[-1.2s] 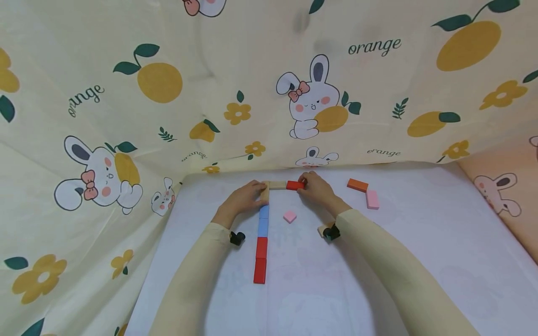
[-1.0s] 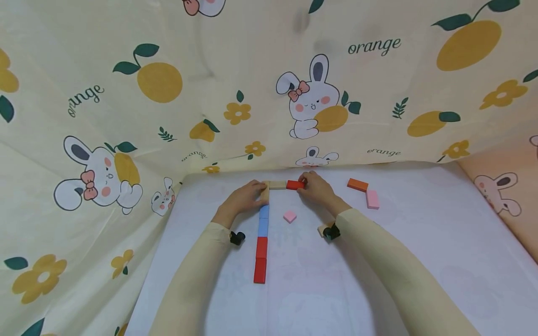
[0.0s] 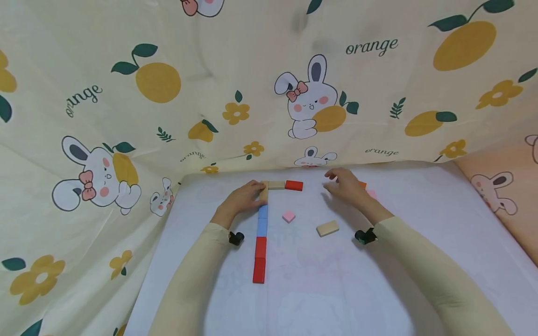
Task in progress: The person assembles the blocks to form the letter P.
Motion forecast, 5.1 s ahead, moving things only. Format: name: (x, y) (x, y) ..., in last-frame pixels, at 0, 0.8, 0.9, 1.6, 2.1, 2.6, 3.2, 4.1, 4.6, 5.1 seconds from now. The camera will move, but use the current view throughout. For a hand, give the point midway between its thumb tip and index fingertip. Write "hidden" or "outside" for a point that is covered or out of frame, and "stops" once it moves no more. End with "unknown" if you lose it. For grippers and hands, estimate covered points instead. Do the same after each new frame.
orange rectangular block: (361, 185) (356, 185) (356, 184) (353, 185) (339, 186) (329, 190) (318, 192) (311, 192) stops
right hand: (330, 181) (360, 184) (361, 185) (360, 186) (347, 189) (335, 193) (324, 195) (317, 196) (317, 196) (337, 193)

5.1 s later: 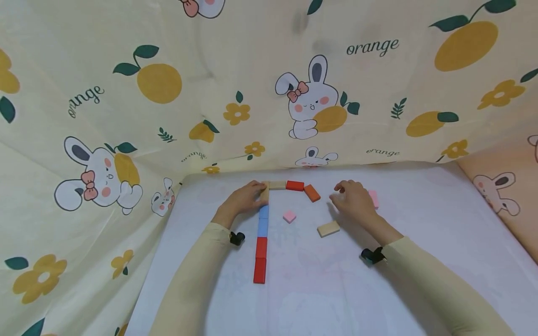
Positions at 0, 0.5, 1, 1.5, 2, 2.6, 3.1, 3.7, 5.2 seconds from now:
long pink block: (373, 199) (373, 199) (371, 199) (368, 200) (355, 200) (329, 205) (315, 209) stops
right hand: (338, 194) (367, 195) (376, 201) (373, 202) (362, 202) (336, 206) (320, 209) (316, 209) (309, 219)

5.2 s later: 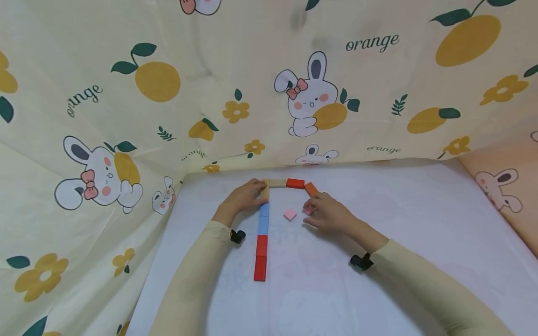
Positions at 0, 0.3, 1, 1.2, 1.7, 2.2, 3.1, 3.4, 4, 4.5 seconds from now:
small pink square block: (290, 215) (290, 215) (280, 215) (276, 214) stops
natural wood rectangular block: (329, 226) (329, 226) (329, 226) (329, 226) (329, 226) (328, 226) (326, 227) (328, 226) (317, 225) (297, 216)
right hand: (309, 217) (299, 217) (287, 215) (284, 215) (280, 215) (288, 212) (332, 226) (336, 227) (325, 226) (305, 216)

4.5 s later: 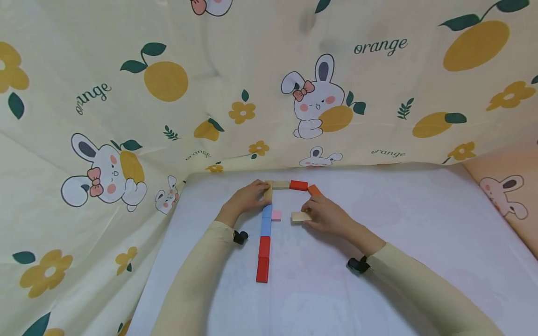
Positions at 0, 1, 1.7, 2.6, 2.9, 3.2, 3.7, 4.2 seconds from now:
right hand: (309, 218) (299, 217) (310, 212) (323, 211) (321, 211) (320, 212) (318, 213) (321, 204)

